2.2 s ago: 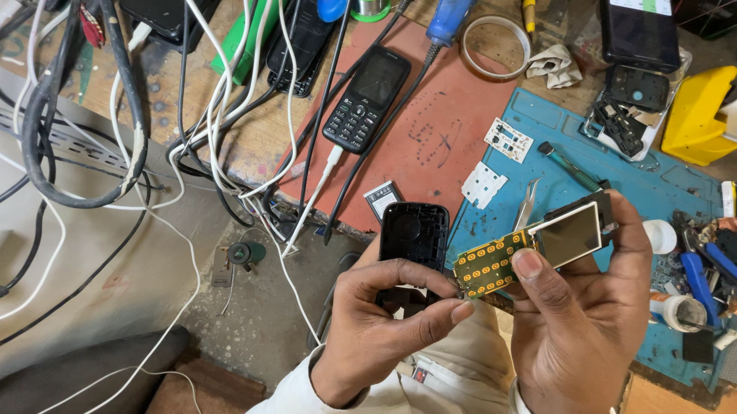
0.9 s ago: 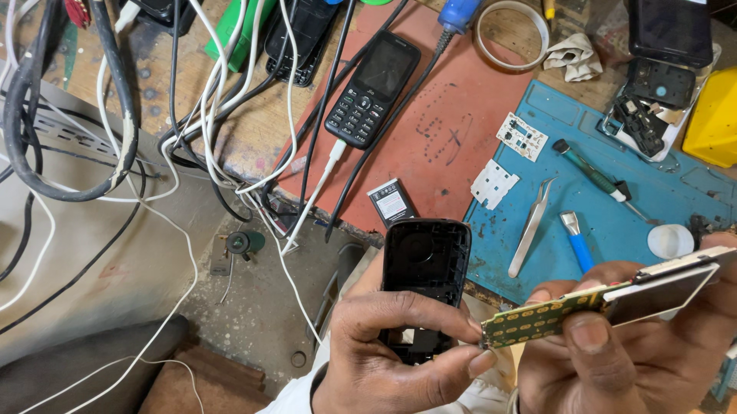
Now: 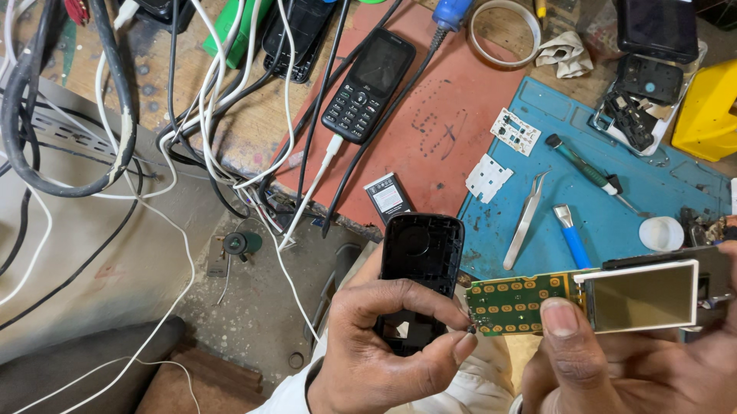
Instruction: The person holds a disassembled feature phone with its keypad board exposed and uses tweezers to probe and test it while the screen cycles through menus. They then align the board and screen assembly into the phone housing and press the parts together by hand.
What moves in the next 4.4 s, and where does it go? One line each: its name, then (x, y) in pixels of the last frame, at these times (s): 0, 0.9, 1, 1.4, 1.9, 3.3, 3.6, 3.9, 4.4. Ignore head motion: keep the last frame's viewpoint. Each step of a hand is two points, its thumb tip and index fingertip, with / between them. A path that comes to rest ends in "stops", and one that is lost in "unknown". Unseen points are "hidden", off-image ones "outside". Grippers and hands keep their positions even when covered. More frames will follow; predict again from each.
black phone housing: (419, 279) (404, 282) (399, 287) (404, 285) (395, 288) (415, 292) (415, 293) (412, 283) (405, 290)
green keypad board with screen: (593, 299) (591, 299) (594, 304) (588, 303) (583, 319) (597, 334) (592, 333) (572, 320) (581, 322)
left hand: (467, 344)/(460, 325) (488, 349)/(462, 309) (487, 352)/(464, 312) (478, 353)/(458, 315) (471, 352)/(449, 319) (474, 365)/(462, 333) (442, 341)/(456, 334) (439, 335)/(446, 331) (463, 341)/(455, 320)
right hand: (560, 301)/(681, 245) (556, 287)/(659, 236) (555, 298)/(621, 251) (559, 302)/(650, 242) (547, 321)/(579, 267) (556, 332)/(563, 319) (548, 333)/(559, 321) (529, 332)/(548, 321) (540, 331)/(577, 291)

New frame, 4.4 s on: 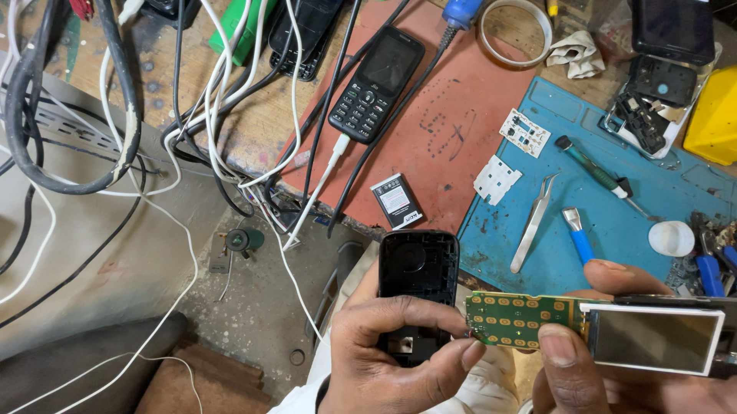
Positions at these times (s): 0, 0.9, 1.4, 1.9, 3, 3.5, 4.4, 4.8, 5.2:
black phone housing: (418, 296) (414, 294) (419, 300) (420, 299) (405, 315) (425, 307) (418, 308) (423, 306) (414, 311)
left hand: (478, 350)/(469, 328) (466, 348)/(457, 328) (467, 351)/(460, 331) (473, 358)/(462, 334) (473, 363)/(456, 332) (469, 363)/(463, 346) (473, 366)/(461, 340) (464, 351)/(464, 341) (481, 356)/(463, 326)
right hand: (553, 338)/(591, 297) (553, 329)/(599, 279) (560, 332)/(605, 278) (555, 343)/(601, 283) (553, 340)/(597, 281) (551, 341)/(597, 283) (552, 335)/(594, 280) (553, 332)/(602, 275) (552, 330)/(606, 269)

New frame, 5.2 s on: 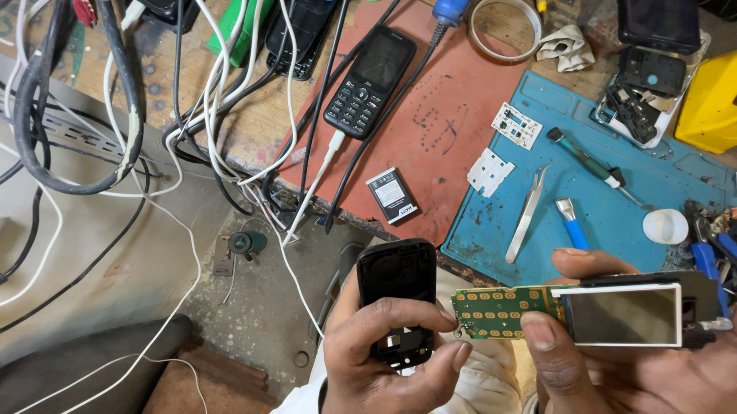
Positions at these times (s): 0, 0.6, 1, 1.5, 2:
black phone housing: (398, 302) (403, 302) (427, 308) (426, 269) (436, 253)
green keypad board with screen: (573, 313) (579, 315) (579, 317) (557, 318) (523, 320)
left hand: (464, 347)/(447, 317) (463, 345)/(454, 318) (466, 358)/(466, 332) (336, 266)/(398, 194) (309, 240)/(418, 174)
right hand: (537, 320)/(592, 259) (543, 328)/(588, 274) (553, 338)/(569, 285) (577, 310)/(553, 281) (603, 271)/(520, 276)

